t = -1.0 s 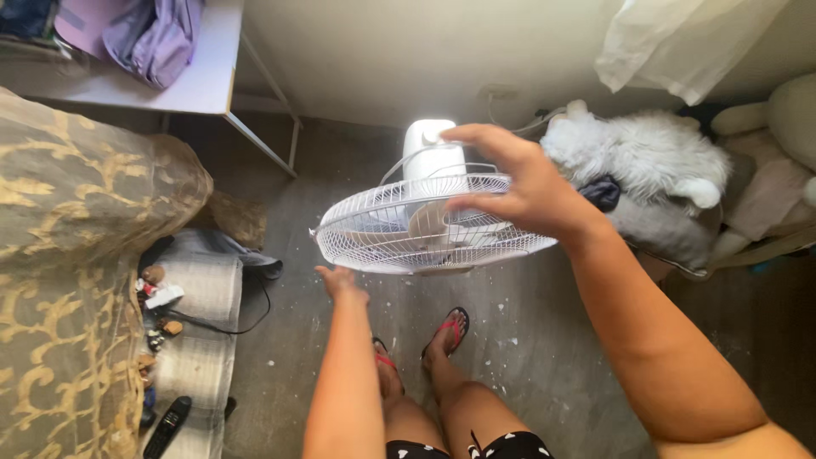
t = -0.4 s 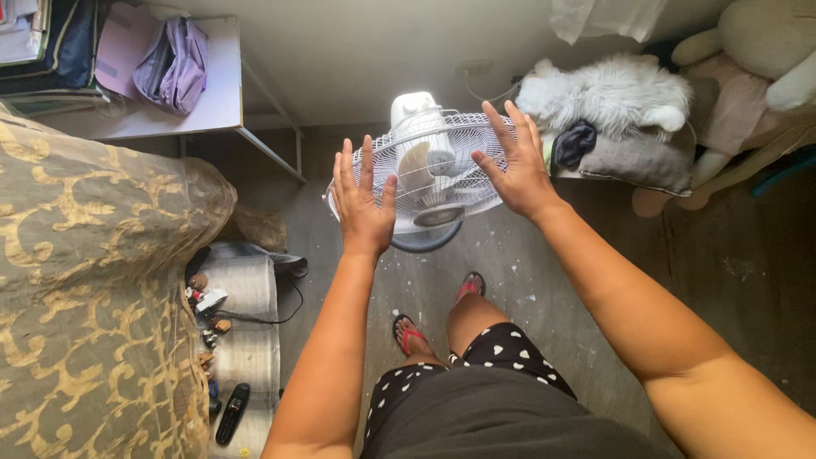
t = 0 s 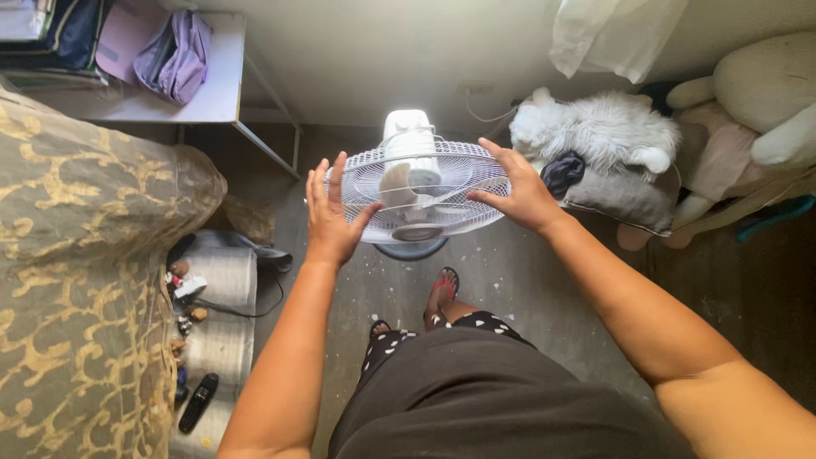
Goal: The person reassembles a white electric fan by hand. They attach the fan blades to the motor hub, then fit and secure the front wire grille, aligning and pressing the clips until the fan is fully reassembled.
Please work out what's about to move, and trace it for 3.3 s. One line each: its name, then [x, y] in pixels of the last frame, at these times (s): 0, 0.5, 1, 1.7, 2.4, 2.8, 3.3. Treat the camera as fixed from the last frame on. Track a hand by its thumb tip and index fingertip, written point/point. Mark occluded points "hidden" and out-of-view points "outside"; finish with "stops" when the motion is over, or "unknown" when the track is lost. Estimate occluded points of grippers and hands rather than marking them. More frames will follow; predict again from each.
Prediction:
white electric fan: [414, 189] [425, 184] [442, 173] [440, 130] [396, 161] [405, 168] [423, 171]
green and dark gray cloth: [562, 173] [562, 173] [562, 173] [558, 178] [391, 111] [448, 120] [505, 139]
left hand: [382, 209]/[341, 158] [397, 201]/[359, 151] [464, 155]/[445, 123] [496, 110]/[471, 93] [374, 128]/[369, 141] [384, 129]/[379, 144] [407, 118]/[398, 131]
right hand: [467, 199]/[481, 138] [483, 196]/[493, 142] [524, 146]/[521, 138] [535, 173]/[537, 181] [388, 160]/[381, 157] [438, 110]/[431, 116] [503, 134]/[509, 130]

